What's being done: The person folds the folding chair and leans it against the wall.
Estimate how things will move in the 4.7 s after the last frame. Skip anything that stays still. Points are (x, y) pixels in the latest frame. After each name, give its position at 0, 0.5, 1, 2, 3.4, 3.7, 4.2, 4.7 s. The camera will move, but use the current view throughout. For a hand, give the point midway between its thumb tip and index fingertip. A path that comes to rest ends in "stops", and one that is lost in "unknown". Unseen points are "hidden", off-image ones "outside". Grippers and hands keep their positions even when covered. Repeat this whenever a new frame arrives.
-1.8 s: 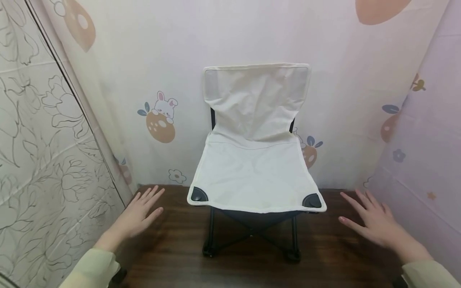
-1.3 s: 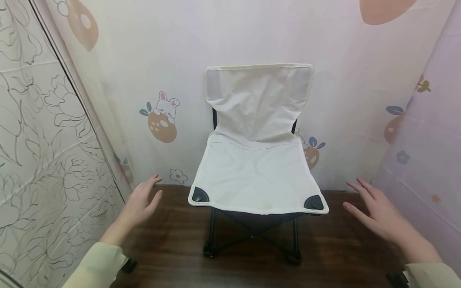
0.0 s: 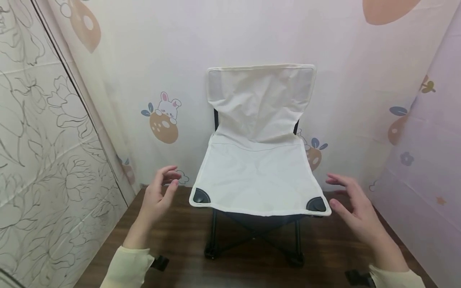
left hand: (183, 175) (196, 187) (194, 192) (204, 200) stops
right hand: (338, 189) (331, 202) (327, 208) stops

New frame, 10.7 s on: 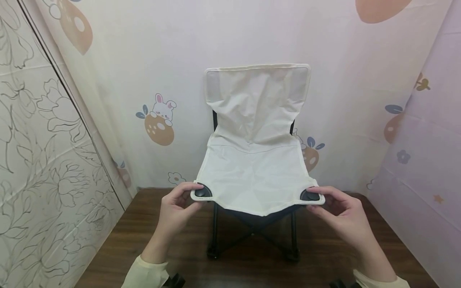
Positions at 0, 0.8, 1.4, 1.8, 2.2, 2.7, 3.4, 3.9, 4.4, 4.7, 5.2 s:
left hand: (209, 196) (210, 196) (210, 196) (211, 194) (212, 194) (213, 193) (214, 191) (214, 191) stops
right hand: (318, 202) (319, 201) (317, 200) (317, 198) (317, 197) (317, 196) (315, 195) (315, 194) (313, 192) stops

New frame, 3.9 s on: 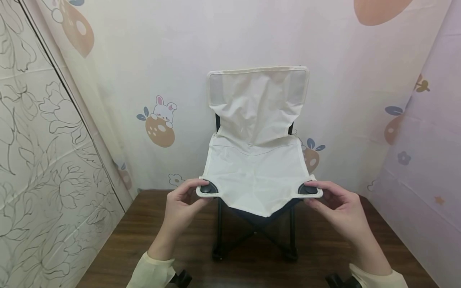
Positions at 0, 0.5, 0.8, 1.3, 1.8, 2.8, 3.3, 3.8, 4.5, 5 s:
left hand: (215, 192) (216, 191) (216, 190) (217, 189) (218, 188) (219, 187) (219, 185) stops
right hand: (316, 195) (314, 193) (313, 193) (311, 192) (311, 189) (309, 188) (307, 187) (307, 187) (305, 185) (304, 184)

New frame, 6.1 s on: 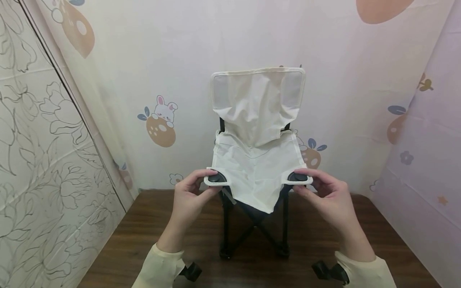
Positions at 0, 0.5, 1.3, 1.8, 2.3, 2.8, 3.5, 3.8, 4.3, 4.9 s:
right hand: (305, 181) (304, 180) (302, 180) (301, 180) (301, 179) (300, 179) (299, 177) (298, 177) stops

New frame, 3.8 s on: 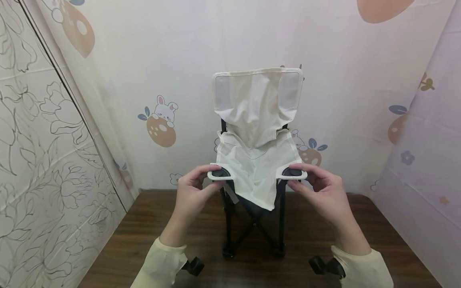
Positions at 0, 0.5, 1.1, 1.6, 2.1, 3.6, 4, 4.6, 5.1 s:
left hand: (228, 176) (229, 175) (230, 174) (230, 173) (231, 173) (234, 172) stops
right hand: (300, 177) (298, 176) (297, 174) (297, 174) (296, 174) (295, 172) stops

